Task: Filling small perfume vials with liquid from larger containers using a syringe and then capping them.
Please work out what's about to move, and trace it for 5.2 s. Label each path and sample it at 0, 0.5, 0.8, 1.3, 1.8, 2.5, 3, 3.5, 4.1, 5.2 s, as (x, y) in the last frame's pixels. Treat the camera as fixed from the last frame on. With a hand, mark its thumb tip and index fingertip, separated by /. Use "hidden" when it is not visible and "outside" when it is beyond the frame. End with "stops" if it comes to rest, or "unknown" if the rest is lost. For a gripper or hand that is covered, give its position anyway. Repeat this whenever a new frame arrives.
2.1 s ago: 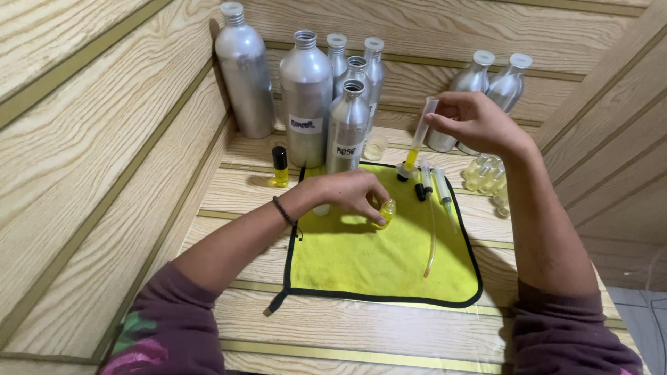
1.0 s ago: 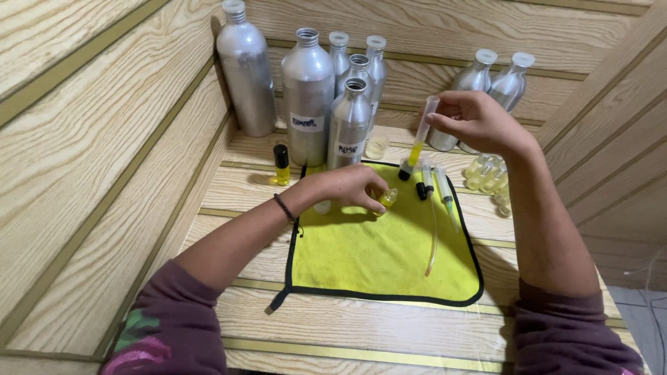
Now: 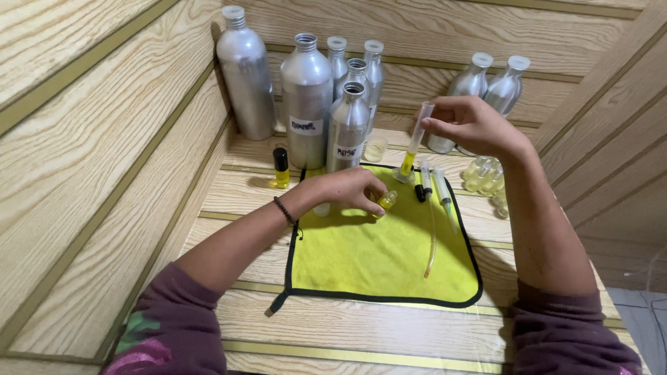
clear plastic measuring cylinder: (415, 142) (412, 140) (413, 135) (413, 140) (412, 141) (413, 139) (416, 153) (427, 166) (427, 165) (421, 184)
right hand: (420, 127)/(417, 125) (417, 126)/(412, 122) (421, 128)/(414, 120) (415, 129)/(415, 129) (414, 129)/(413, 129) (415, 129)/(414, 129) (413, 131)/(399, 129) (429, 153)/(411, 134) (436, 159)/(428, 144) (425, 187)/(426, 149)

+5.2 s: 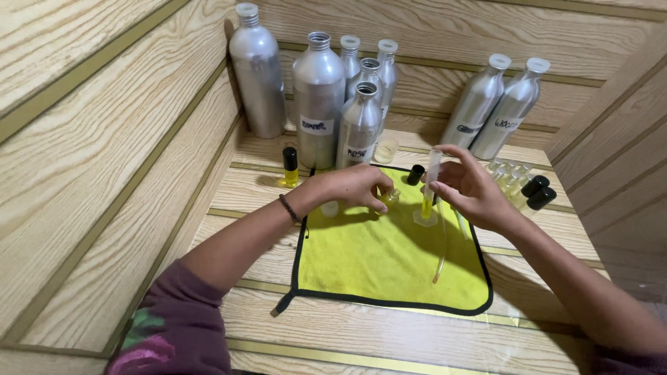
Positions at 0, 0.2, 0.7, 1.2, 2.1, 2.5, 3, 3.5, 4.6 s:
clear plastic measuring cylinder: (430, 186) (438, 181) (444, 191) (434, 189) stops
right hand: (435, 189)/(437, 150) (442, 187)/(449, 147) (444, 193)/(434, 162) (438, 197)/(423, 172) (435, 200)/(417, 178) stops

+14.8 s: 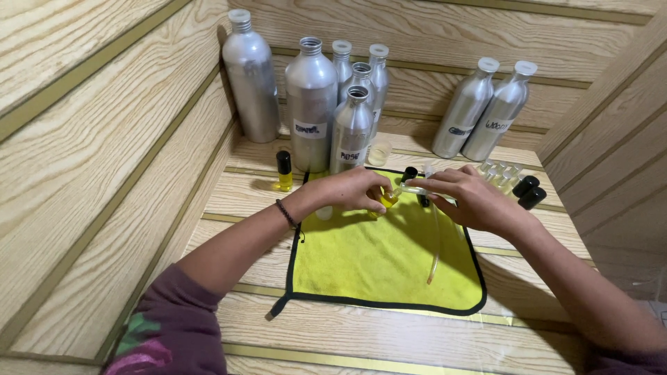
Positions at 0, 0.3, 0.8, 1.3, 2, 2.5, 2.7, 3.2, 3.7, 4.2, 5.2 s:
clear plastic measuring cylinder: (427, 192) (426, 191) (426, 190) (426, 190) (425, 190) (425, 191) (427, 194) (425, 192) (424, 193) (424, 193) (405, 144)
right hand: (432, 197)/(409, 183) (431, 198)/(409, 177) (428, 197)/(410, 178) (429, 197)/(409, 178) (428, 197)/(409, 172) (428, 199)/(409, 178) (428, 199)/(408, 175) (426, 199)/(405, 182) (426, 200)/(407, 180) (427, 200)/(408, 175) (405, 147)/(407, 123)

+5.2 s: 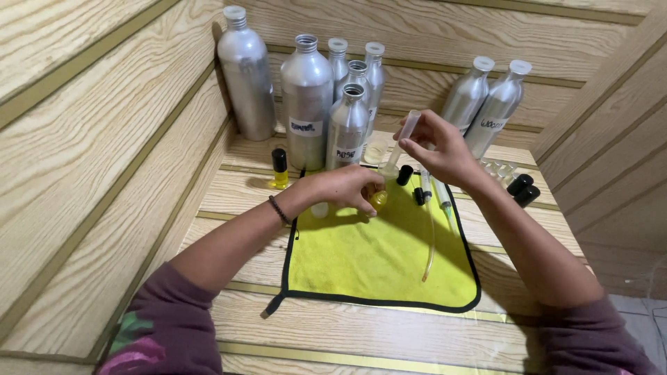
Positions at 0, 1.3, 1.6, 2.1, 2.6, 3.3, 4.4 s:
clear plastic measuring cylinder: (400, 143) (394, 157) stops
small glass vial of yellow perfume: (377, 199) (376, 214) stops
plastic syringe with green needle hub: (442, 194) (442, 194) (443, 195) (443, 184) (442, 120) (417, 100) (499, 74)
left hand: (370, 219)/(378, 199) (370, 228)/(381, 209) (370, 228)/(382, 208) (354, 209)/(377, 196) (407, 175)/(410, 156) (398, 154)/(400, 150) (406, 172)/(404, 175)
right hand: (401, 146)/(403, 122) (428, 188)/(430, 185) (432, 185)/(443, 180) (435, 195)/(451, 174) (441, 127)/(439, 87) (437, 56)/(418, 56) (541, 40)/(519, 45)

